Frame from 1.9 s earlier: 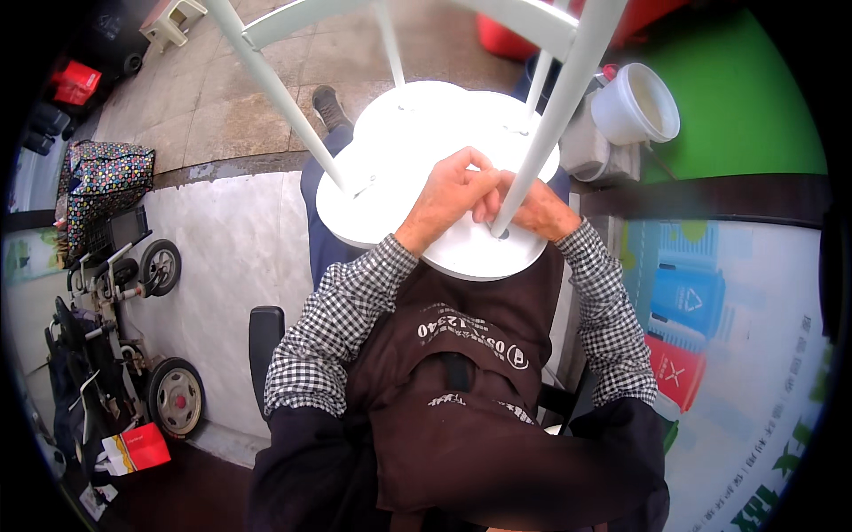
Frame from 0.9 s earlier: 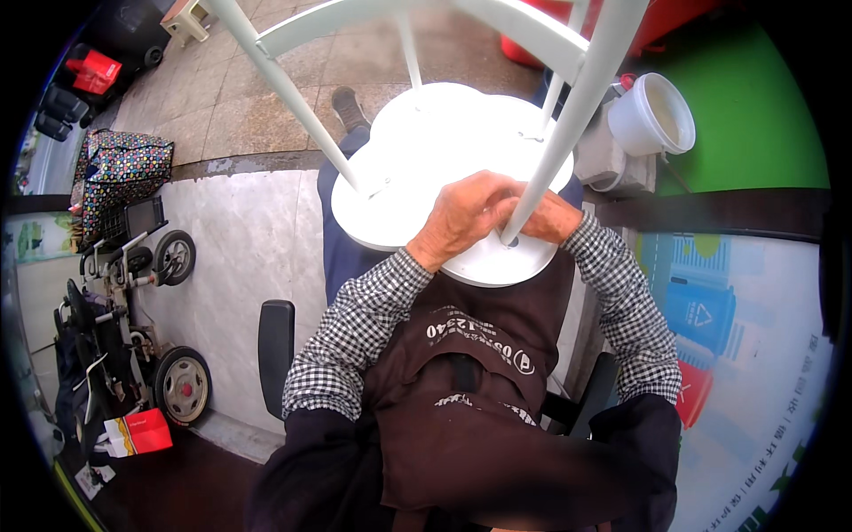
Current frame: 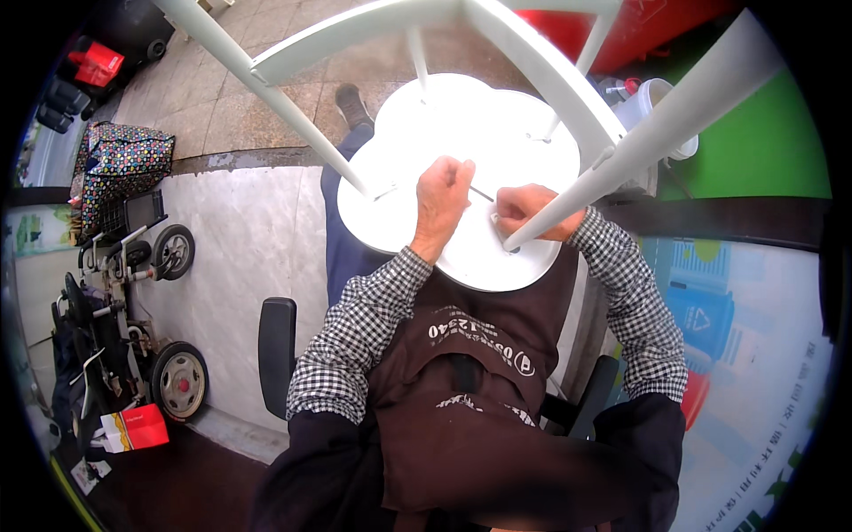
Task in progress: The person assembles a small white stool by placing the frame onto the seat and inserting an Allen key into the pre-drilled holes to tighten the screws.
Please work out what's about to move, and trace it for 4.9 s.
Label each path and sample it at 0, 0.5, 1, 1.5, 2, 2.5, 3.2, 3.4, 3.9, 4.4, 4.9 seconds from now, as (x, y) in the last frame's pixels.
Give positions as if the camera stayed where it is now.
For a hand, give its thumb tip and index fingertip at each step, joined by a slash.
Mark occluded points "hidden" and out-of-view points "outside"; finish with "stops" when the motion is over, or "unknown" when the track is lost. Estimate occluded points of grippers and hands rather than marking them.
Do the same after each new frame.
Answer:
small white stool: (459, 153) (461, 150) (461, 151) (462, 150) (459, 150) (459, 149) (458, 148) (463, 146) (464, 164) (463, 174) (462, 174)
Allen key: (481, 193) (479, 190) (480, 191) (481, 191) (480, 190) (480, 191) (482, 187) (485, 186) (396, 157) (392, 166) (386, 170)
left hand: (471, 165)/(464, 182) (471, 162)/(466, 179) (475, 162)/(469, 179) (473, 164)/(468, 180) (472, 164)/(468, 179) (471, 165)/(467, 180) (471, 168)/(466, 177) (470, 171)/(466, 175) (386, 149)/(382, 143) (383, 149)/(383, 143) (376, 151)/(377, 146)
right hand: (503, 221)/(513, 219) (518, 180)/(519, 200) (537, 177)/(529, 182) (510, 213)/(494, 208) (509, 211)/(499, 211) (508, 205)/(499, 205) (573, 169)/(500, 197) (590, 207)/(516, 221) (582, 177)/(526, 207) (585, 147)/(531, 188) (583, 151)/(530, 190)

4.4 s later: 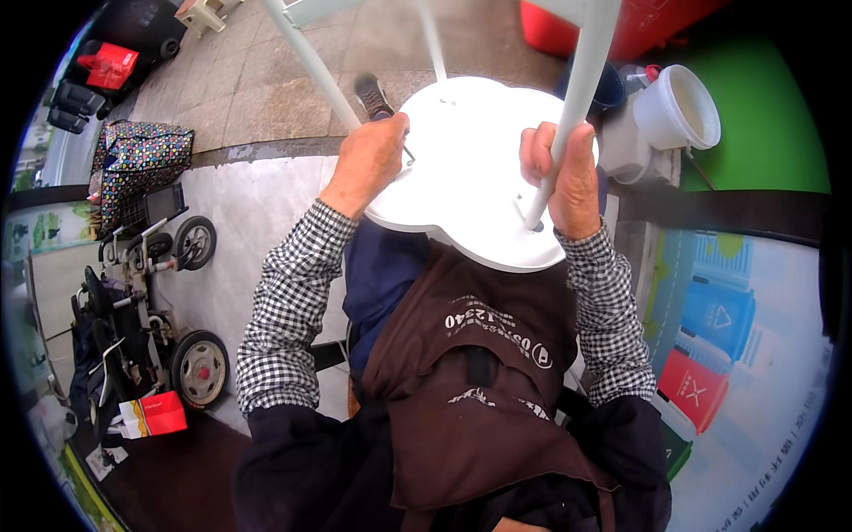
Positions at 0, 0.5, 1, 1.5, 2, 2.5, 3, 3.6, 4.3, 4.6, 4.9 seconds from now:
Allen key: (409, 154) (404, 158) (404, 159) (404, 160) (406, 163) (407, 161) (409, 163) (396, 141) (391, 161) (402, 163) (401, 165)
left hand: (399, 137)/(399, 131) (393, 139)/(393, 134) (392, 139)/(389, 133) (385, 144)/(388, 136) (396, 139)/(393, 131) (402, 138)/(397, 126) (407, 137)/(398, 128) (404, 154)/(406, 162) (394, 176)/(386, 173) (396, 178)/(388, 175) (393, 179)/(385, 180)
right hand: (599, 131)/(547, 174) (598, 135)/(546, 176) (596, 137)/(545, 178) (594, 145)/(542, 183) (592, 151)/(542, 188) (588, 152)/(541, 189) (587, 155)/(540, 191) (586, 159)/(541, 195) stops

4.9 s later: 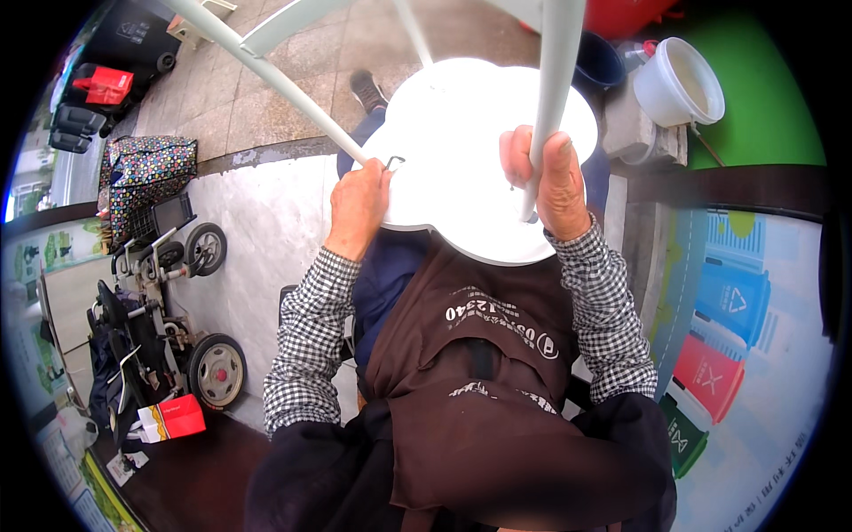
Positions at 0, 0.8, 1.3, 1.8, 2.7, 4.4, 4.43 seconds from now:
small white stool: (466, 146) (465, 146) (466, 149) (468, 149) (479, 111) (458, 117) (457, 116)
right hand: (574, 141)/(529, 180) (572, 143)/(529, 180) (570, 145)/(529, 182) (573, 146)/(530, 182) (559, 152)/(524, 186) (559, 178)/(522, 204) (559, 177)/(521, 204)

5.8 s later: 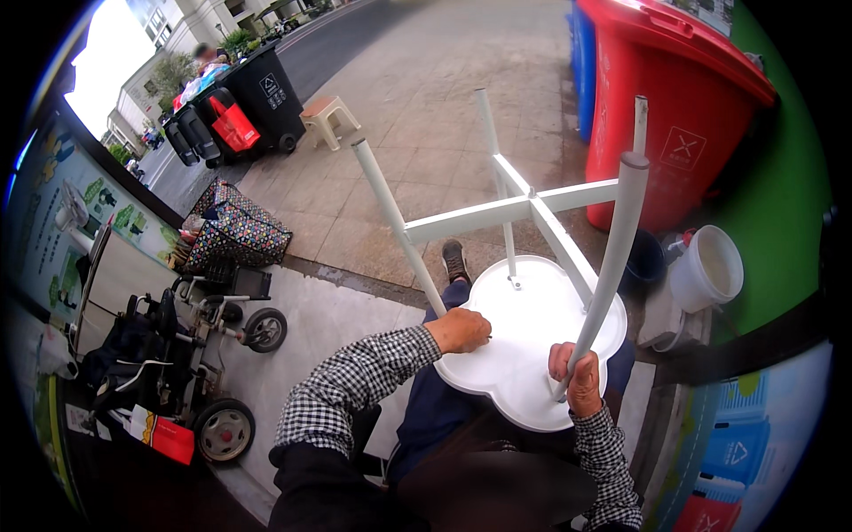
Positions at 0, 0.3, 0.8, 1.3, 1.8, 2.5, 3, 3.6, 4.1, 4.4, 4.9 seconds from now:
left hand: (481, 342)/(474, 336) (480, 336)/(474, 331) (471, 331)/(471, 325) (461, 324)/(465, 321) (461, 313)/(464, 313) (463, 326)/(462, 323) (469, 324)/(470, 318) (461, 331)/(462, 326) (467, 327)/(465, 326) (472, 320)/(477, 314) (473, 318)/(475, 312)

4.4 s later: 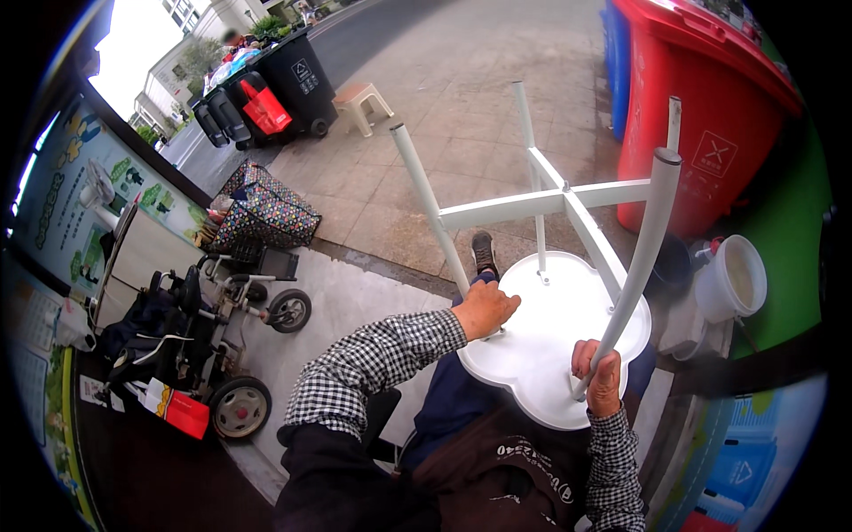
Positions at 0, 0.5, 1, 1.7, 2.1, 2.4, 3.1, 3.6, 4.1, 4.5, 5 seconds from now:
small white stool: (552, 313) (554, 313) (553, 315) (554, 315) (550, 321) (560, 321) (560, 331) (560, 328) (564, 318) stops
left hand: (498, 313)/(502, 307) (498, 311)/(500, 304) (497, 320)/(493, 317) (497, 321)/(492, 316) (492, 312)/(489, 308) (507, 308)/(503, 306) (505, 334)/(503, 332) (519, 328)/(519, 324) (519, 333)/(520, 327) (505, 361)/(501, 353) (488, 288)/(500, 302)
right hand: (613, 358)/(584, 374) (613, 359)/(584, 376) (615, 357)/(585, 374) (601, 352)/(592, 369) (609, 342)/(597, 358) (641, 345)/(630, 365) (618, 364)/(620, 369) (538, 368)/(542, 364) (512, 339)/(519, 334) stops

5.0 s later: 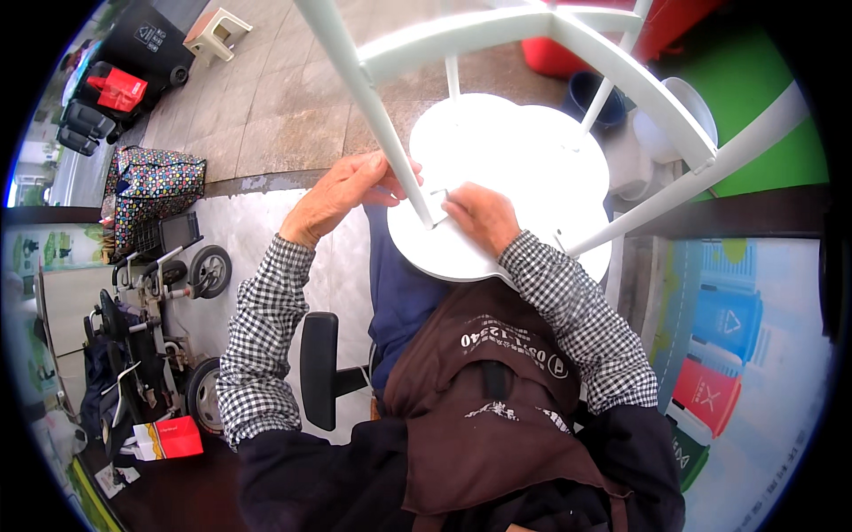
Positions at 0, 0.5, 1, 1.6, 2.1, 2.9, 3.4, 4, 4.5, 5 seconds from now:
small white stool: (506, 168) (515, 196) (527, 206) (512, 194) (507, 200) (503, 196) stops
Allen key: (439, 192) (449, 243) (457, 250) hidden hidden hidden hidden hidden hidden hidden
left hand: (394, 157)/(415, 170) (432, 272)/(436, 256) (432, 260)/(458, 248) (461, 261)/(471, 258) (464, 260)/(470, 257) (460, 270)/(460, 250) (484, 267)/(482, 248) (471, 259)/(472, 241) (469, 262)/(470, 251) (467, 266)/(475, 251)
right hand: (446, 207)/(453, 205) (459, 257)/(464, 252) (459, 262)/(464, 257) (464, 263)/(470, 258) (473, 257)/(468, 250) (473, 262)/(473, 257) stops

